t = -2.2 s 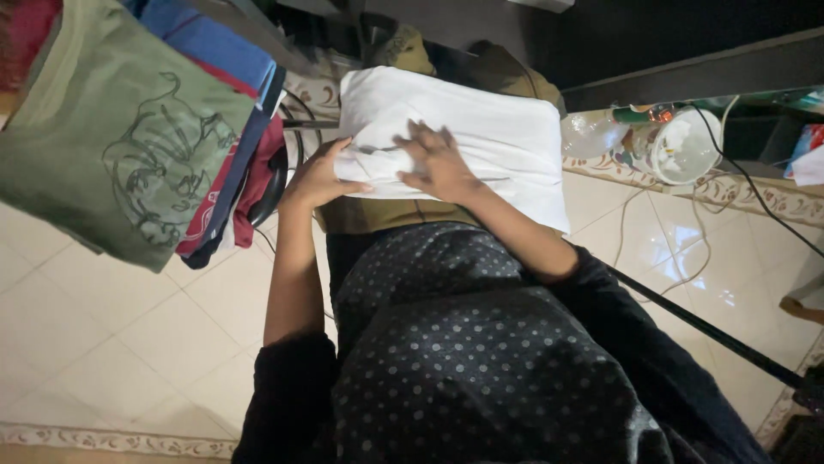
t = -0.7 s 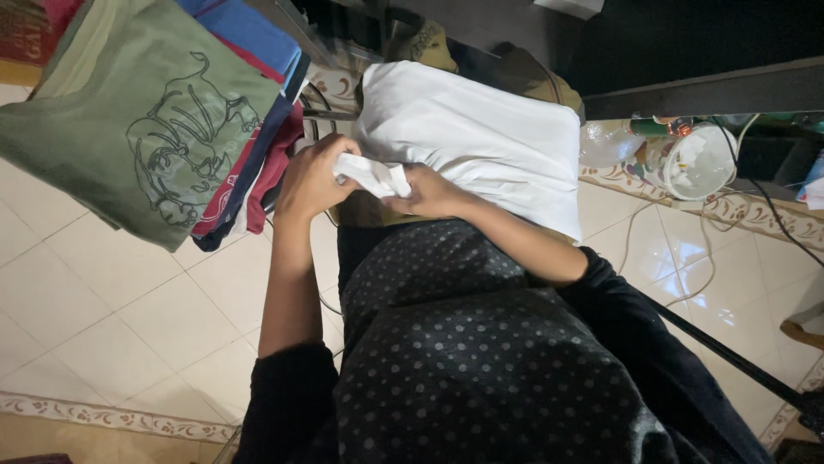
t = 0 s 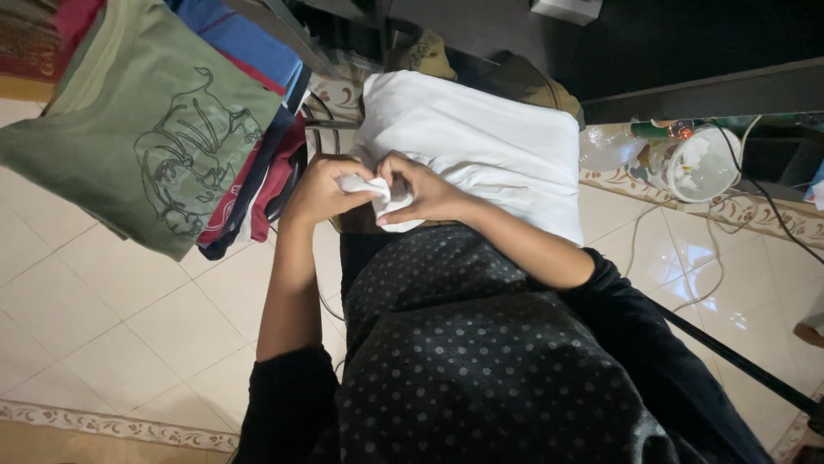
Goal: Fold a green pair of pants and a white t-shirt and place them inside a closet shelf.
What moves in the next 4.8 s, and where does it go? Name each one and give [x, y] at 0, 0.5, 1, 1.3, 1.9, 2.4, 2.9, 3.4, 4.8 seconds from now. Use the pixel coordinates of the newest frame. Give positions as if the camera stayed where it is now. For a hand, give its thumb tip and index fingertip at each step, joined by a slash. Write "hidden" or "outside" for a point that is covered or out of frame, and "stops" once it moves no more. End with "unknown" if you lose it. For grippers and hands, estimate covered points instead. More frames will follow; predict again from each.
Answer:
white t-shirt: [466, 152] [466, 149] [469, 152] [467, 154] [471, 161] [469, 155] [470, 155] [469, 153] [475, 174]
left hand: [373, 194]/[368, 177] [376, 112]/[387, 110] [390, 76]/[387, 88] [394, 100]/[388, 88] [393, 81]/[392, 77] [475, 189]/[485, 163] [456, 203]/[460, 196] [478, 137]/[483, 110] [416, 105]/[390, 87]
right hand: [380, 226]/[392, 199] [406, 175]/[400, 193] [551, 150]/[534, 149] [566, 153]/[548, 151] [572, 164]/[561, 169] [532, 199]/[577, 158] [544, 197]/[578, 158] [549, 142]/[573, 120] [543, 147]/[552, 128]

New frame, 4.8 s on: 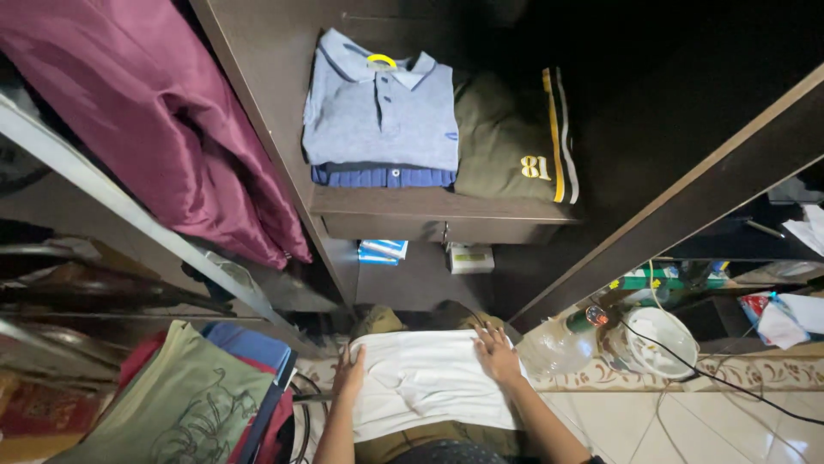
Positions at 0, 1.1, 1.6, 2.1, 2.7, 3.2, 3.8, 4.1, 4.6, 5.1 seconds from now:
white t-shirt: [431, 382] [433, 383] [430, 387] [431, 384] [426, 385] [425, 387] [424, 381] [415, 364] [413, 375] [408, 378]
left hand: [366, 343]/[345, 335] [372, 357]/[349, 341] [401, 349]/[380, 324] [409, 364]/[394, 343] [409, 363]/[395, 341] [373, 355]/[355, 336] [439, 342]/[425, 312] [473, 365]/[467, 335] [474, 365]/[469, 332] [486, 379]/[484, 352]
right hand: [474, 341]/[477, 324] [488, 347]/[490, 329] [446, 343]/[450, 317] [421, 378]/[418, 355] [421, 376]/[418, 353] [471, 366]/[472, 346] [491, 343]/[491, 323] [483, 341]/[486, 322] [520, 359]/[523, 346] [506, 390]/[502, 379]

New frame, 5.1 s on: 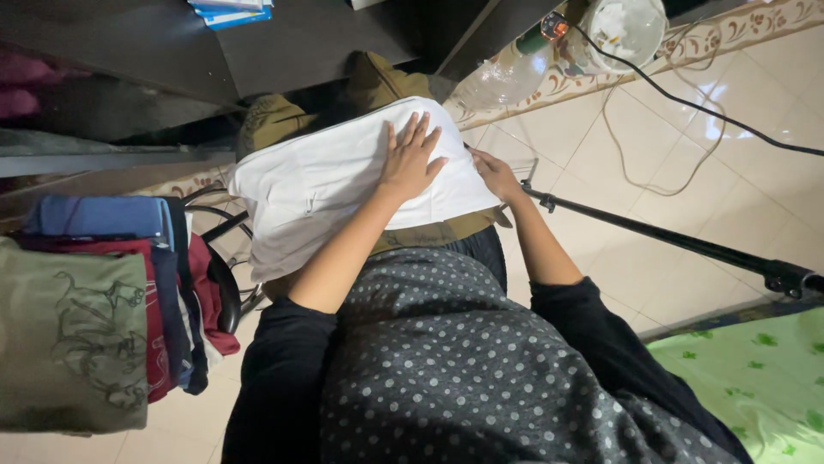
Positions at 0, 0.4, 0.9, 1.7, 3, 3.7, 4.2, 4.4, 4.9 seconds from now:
left hand: [446, 161]/[438, 128] [461, 170]/[457, 156] [477, 166]/[477, 147] [479, 178]/[471, 165] [469, 125]/[476, 123] [444, 151]/[437, 146] [409, 160]/[386, 139] [420, 180]/[403, 145] [436, 209]/[429, 206]
right hand: [475, 159]/[469, 147] [471, 165]/[467, 152] [503, 155]/[502, 152] [510, 146]/[510, 135] [462, 182]/[471, 170] [444, 207]/[432, 182] [418, 217]/[407, 201] [441, 215]/[431, 195] [495, 209]/[490, 190]

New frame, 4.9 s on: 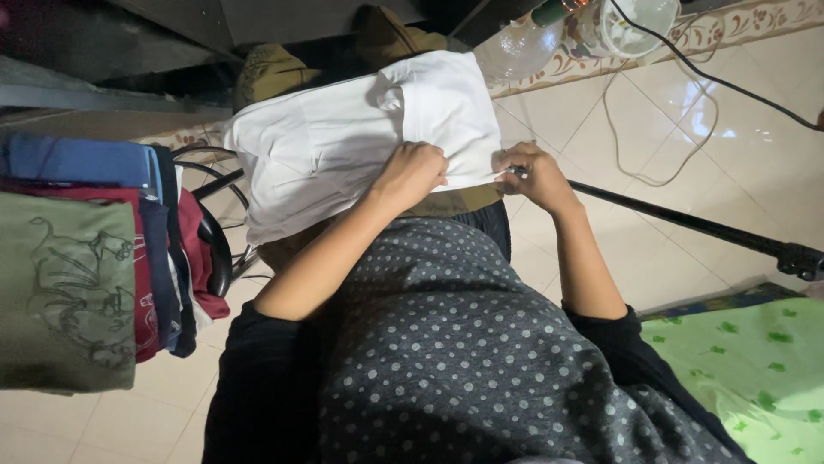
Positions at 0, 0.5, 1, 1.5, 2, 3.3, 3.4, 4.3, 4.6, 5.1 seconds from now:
left hand: [444, 181]/[437, 177] [423, 181]/[435, 183] [449, 170]/[446, 152] [398, 61]/[377, 47] [399, 59]/[394, 57] [441, 153]/[433, 106] [431, 161]/[425, 117] [437, 188]/[430, 188] [444, 197]/[432, 190] [456, 184]/[445, 126]
right hand: [502, 184]/[499, 165] [498, 191]/[503, 184] [477, 153]/[479, 146] [474, 56]/[468, 50] [467, 50]/[472, 60] [469, 109]/[470, 81] [457, 134]/[454, 105] [510, 176]/[511, 172] [501, 182]/[502, 175] [447, 138]/[444, 106]

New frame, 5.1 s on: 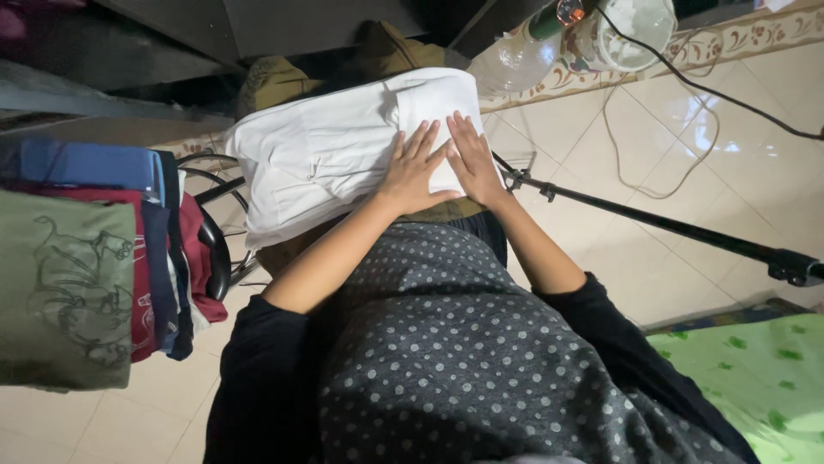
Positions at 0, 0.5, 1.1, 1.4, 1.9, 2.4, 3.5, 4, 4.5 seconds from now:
white t-shirt: [360, 151] [361, 151] [360, 151] [357, 147] [357, 145] [360, 143] [308, 143] [260, 171] [269, 163]
left hand: [459, 194]/[449, 137] [451, 148]/[445, 110] [438, 135]/[426, 91] [455, 113]/[441, 68] [457, 119]/[442, 73] [490, 186]/[494, 157] [404, 164]/[383, 113] [270, 215]/[221, 186] [244, 222]/[227, 204]
right hand: [450, 149]/[448, 118] [480, 108]/[484, 89] [472, 104]/[467, 94] [485, 79]/[471, 67] [488, 70]/[484, 63] [462, 59]/[475, 60] outside [225, 75]/[213, 62] [221, 116]/[190, 95]

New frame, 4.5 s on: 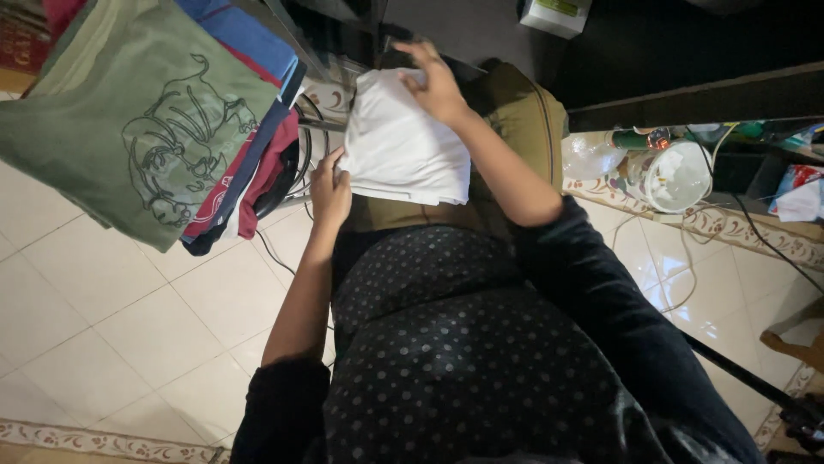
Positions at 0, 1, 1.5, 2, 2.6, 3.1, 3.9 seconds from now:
white t-shirt: [406, 139] [484, 120] [482, 145] [481, 149] stops
left hand: [345, 172]/[341, 148] [411, 143]/[393, 146] [430, 201]/[429, 175] [419, 198]/[416, 191] [412, 193]/[411, 190] [412, 202]/[409, 193] [465, 149]/[454, 111]
right hand: [401, 79]/[393, 48] [538, 123]/[570, 82] [514, 215]/[535, 193] [534, 227]/[534, 215] [530, 236]/[533, 233] [531, 241]/[530, 228] [525, 175]/[533, 150]

